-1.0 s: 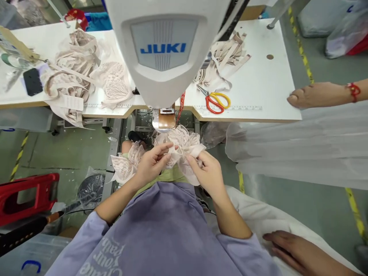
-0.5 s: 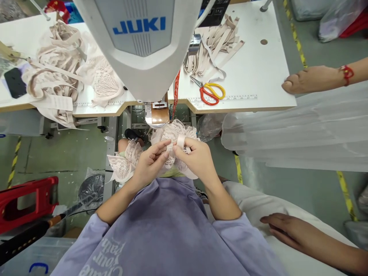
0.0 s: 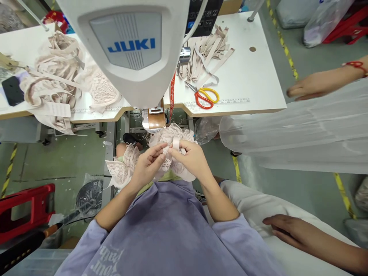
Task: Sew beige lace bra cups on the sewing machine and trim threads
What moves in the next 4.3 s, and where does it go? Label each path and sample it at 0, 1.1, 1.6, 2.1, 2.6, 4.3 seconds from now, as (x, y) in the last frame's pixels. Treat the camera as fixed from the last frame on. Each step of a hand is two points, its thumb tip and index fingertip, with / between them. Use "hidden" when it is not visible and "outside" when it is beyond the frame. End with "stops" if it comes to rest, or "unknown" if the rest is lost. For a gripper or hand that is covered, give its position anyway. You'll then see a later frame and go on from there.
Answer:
beige lace bra piece with strap: (176, 156) (173, 161) (166, 181) (170, 174) (166, 170) (160, 164)
left hand: (166, 156)/(167, 144) (151, 147)/(148, 138) (172, 166)/(166, 168) (171, 160)/(164, 165) (164, 156)/(163, 143) (156, 155)/(163, 146)

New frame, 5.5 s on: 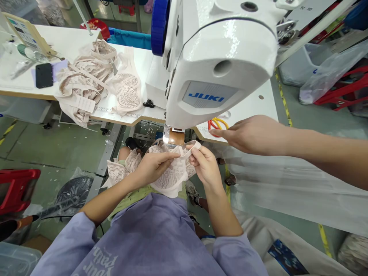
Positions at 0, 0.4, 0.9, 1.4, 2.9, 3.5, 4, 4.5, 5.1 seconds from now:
beige lace bra piece with strap: (173, 175) (172, 166) (171, 166) (172, 162) (174, 161) (174, 159) (175, 150) (177, 150) (180, 150)
left hand: (171, 160)/(179, 156) (172, 148)/(177, 145) (172, 148)/(178, 144) (174, 141)/(179, 139) (175, 138)/(178, 137) (173, 139)/(177, 138) (165, 142)/(168, 141) (169, 143)/(172, 142) (171, 145)/(170, 132)

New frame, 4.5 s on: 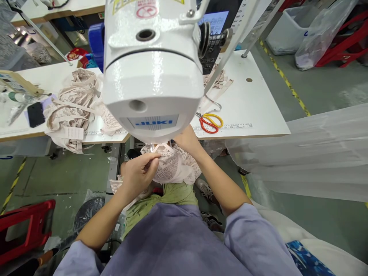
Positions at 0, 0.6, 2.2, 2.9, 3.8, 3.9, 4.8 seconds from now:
beige lace bra piece with strap: (167, 165) (169, 164) (175, 161) (165, 161) (167, 161) (166, 162) (169, 190)
left hand: (156, 160)/(160, 157) (159, 161)/(155, 148) (168, 164)/(167, 148) (142, 147)/(148, 150) (145, 146)/(148, 152) (146, 148)/(149, 151) (156, 170)/(166, 177)

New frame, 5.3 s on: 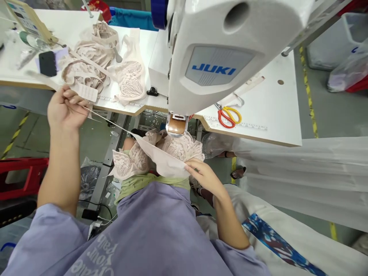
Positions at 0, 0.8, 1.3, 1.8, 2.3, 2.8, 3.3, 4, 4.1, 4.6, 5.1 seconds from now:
beige lace bra piece with strap: (166, 161) (170, 162) (165, 155) (160, 149) (163, 152) (160, 149) (160, 150) (164, 152) (164, 151) (165, 147) (167, 148)
left hand: (63, 87)/(66, 87) (167, 156)/(160, 163) (170, 160)/(175, 161) (166, 160)/(161, 170) (163, 158)/(161, 165) (167, 156)/(166, 158) (168, 160)/(166, 161) (172, 163)/(167, 167) (172, 161)/(166, 165) (169, 159)/(162, 163) (172, 157)/(165, 161)
right hand: (185, 167)/(183, 170) (168, 156)/(167, 154) (176, 146)/(176, 147) (166, 162)/(168, 157) (180, 159)/(181, 160) (171, 158)/(167, 156) (172, 158)/(170, 159) (173, 164)/(173, 166) (174, 162)/(174, 164) (178, 161)/(179, 157) (175, 158)/(173, 157)

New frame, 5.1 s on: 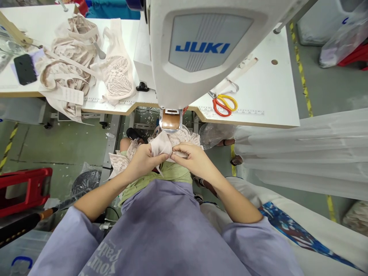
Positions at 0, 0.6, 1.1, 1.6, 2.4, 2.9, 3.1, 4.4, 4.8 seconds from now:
beige lace bra piece with strap: (163, 146) (163, 147) (166, 145) (157, 124) (157, 123) (161, 121) (159, 122) stops
left hand: (169, 155)/(162, 160) (171, 150)/(167, 151) (123, 147)/(143, 122) (159, 144)/(169, 133) (165, 140)/(172, 121) (163, 138)/(171, 124) (164, 140)/(172, 125) (170, 136)/(168, 118) (170, 136)/(169, 117)
right hand: (173, 156)/(171, 155) (171, 153)/(169, 153) (175, 143)/(171, 142) (179, 121)/(184, 128) (180, 124)/(174, 120) (183, 123)/(176, 120) (187, 115)/(182, 107) unknown

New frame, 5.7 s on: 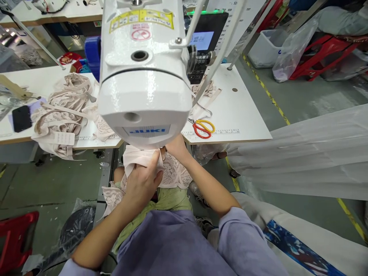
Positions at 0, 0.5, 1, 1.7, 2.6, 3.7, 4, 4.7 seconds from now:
beige lace bra piece with strap: (147, 159) (144, 161) (153, 178) (155, 188) (157, 184) (136, 191) (140, 189) (138, 191)
red and yellow scissors: (200, 127) (200, 127) (200, 127) (200, 127) (200, 127) (152, 211) (148, 205) (151, 208)
left hand: (157, 170)/(153, 151) (156, 171)/(152, 152) (174, 196)/(161, 175) (157, 182)/(157, 196) (154, 180)/(151, 189) (129, 182)/(130, 191) (136, 184)/(137, 192) (135, 183)/(136, 191)
right hand: (158, 133)/(155, 129) (166, 143)/(167, 138) (166, 172)/(166, 172) (161, 185)/(158, 184) (165, 175)/(162, 174) (166, 214)/(163, 199) (158, 205)/(156, 192) (164, 209)/(158, 194)

